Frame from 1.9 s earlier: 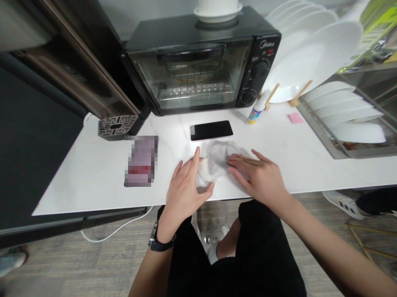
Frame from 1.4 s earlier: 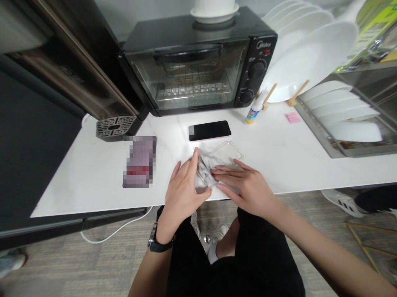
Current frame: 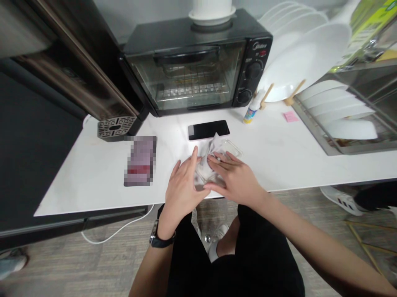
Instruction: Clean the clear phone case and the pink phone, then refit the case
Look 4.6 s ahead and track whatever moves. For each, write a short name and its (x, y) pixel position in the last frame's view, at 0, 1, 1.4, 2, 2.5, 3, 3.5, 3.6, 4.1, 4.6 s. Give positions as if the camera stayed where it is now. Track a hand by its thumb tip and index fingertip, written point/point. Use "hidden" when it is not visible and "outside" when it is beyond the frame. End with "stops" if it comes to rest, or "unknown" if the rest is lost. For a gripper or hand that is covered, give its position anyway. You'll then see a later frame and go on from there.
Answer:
gray cleaning cloth: (209, 158) (226, 147) (212, 160) (216, 158) (208, 164) (204, 169) (242, 159) (235, 163) (224, 160) (204, 171)
right hand: (214, 187)/(211, 163) (228, 170)/(226, 154) (220, 182)/(216, 165) (223, 174)/(219, 158) (214, 183)/(207, 168) (223, 200)/(210, 180) (252, 184)/(238, 170) (247, 192)/(233, 178) (238, 183)/(223, 166) (218, 198)/(203, 179)

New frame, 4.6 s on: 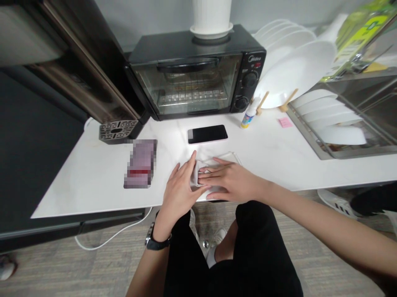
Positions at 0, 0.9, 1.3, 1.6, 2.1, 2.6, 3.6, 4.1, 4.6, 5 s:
gray cleaning cloth: (202, 173) (207, 168) (212, 174) (206, 169) (204, 175) (233, 169) (199, 175) (229, 170) (222, 163) (203, 177)
right hand: (215, 200)/(201, 181) (219, 185)/(206, 172) (229, 199)/(215, 182) (219, 190)/(208, 172) (218, 206)/(206, 182) (240, 193)/(229, 174) (211, 204)/(199, 180) (238, 198)/(225, 179) (230, 182)/(220, 165) (216, 205)/(205, 183)

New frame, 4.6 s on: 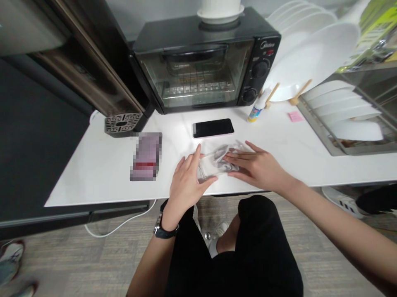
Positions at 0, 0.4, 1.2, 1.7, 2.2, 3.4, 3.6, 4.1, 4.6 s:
gray cleaning cloth: (228, 158) (209, 171) (208, 170) (235, 165) (229, 156) (208, 167) (230, 160) (209, 168) (224, 174)
left hand: (216, 178)/(207, 149) (215, 179)/(209, 150) (212, 178)/(207, 149) (215, 177)/(207, 149) (215, 176)/(205, 147) (213, 178)/(202, 147) (216, 177)/(203, 148) (208, 178)/(203, 149) (211, 179)/(205, 150)
right hand: (236, 177)/(227, 159) (223, 199)/(211, 177) (220, 193)/(207, 174) (241, 186)/(229, 168) (239, 171)/(228, 157) (216, 191)/(205, 168) (238, 179)/(229, 160) (218, 192)/(207, 169) (234, 202)/(223, 174)

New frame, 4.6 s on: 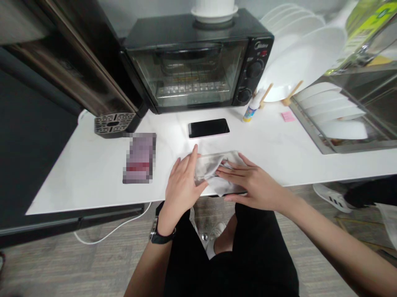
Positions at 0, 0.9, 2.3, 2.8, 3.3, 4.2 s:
clear phone case: (218, 164) (217, 164) (218, 163) (213, 157) (210, 161) (214, 166)
gray cleaning cloth: (221, 174) (201, 175) (285, 134) (271, 141) (192, 175) (231, 155)
left hand: (207, 180)/(201, 150) (203, 181)/(199, 151) (209, 177)/(200, 152) (204, 172)/(209, 163) (195, 182)/(199, 184) (202, 175)/(212, 164)
right hand: (231, 202)/(219, 174) (208, 204)/(199, 172) (291, 151)/(283, 135) (275, 163)/(265, 150) (201, 196)/(187, 181) (224, 171)/(230, 144)

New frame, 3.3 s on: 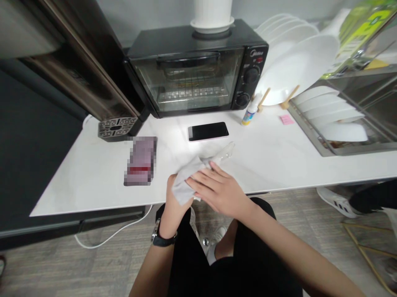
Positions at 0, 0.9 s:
gray cleaning cloth: (191, 178) (230, 159)
left hand: (195, 185)/(199, 187) (201, 177)/(211, 168)
right hand: (201, 199)/(187, 183) (223, 174)/(229, 148)

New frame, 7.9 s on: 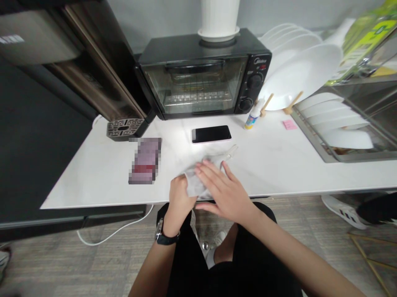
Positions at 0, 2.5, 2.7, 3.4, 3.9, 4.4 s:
gray cleaning cloth: (202, 176) (191, 186) (213, 168) (225, 157) (217, 165) (206, 177)
right hand: (202, 205)/(202, 169) (191, 223)/(191, 179) (210, 192)/(215, 158) (216, 185)/(225, 152) (215, 192)/(217, 157) (205, 206)/(206, 169)

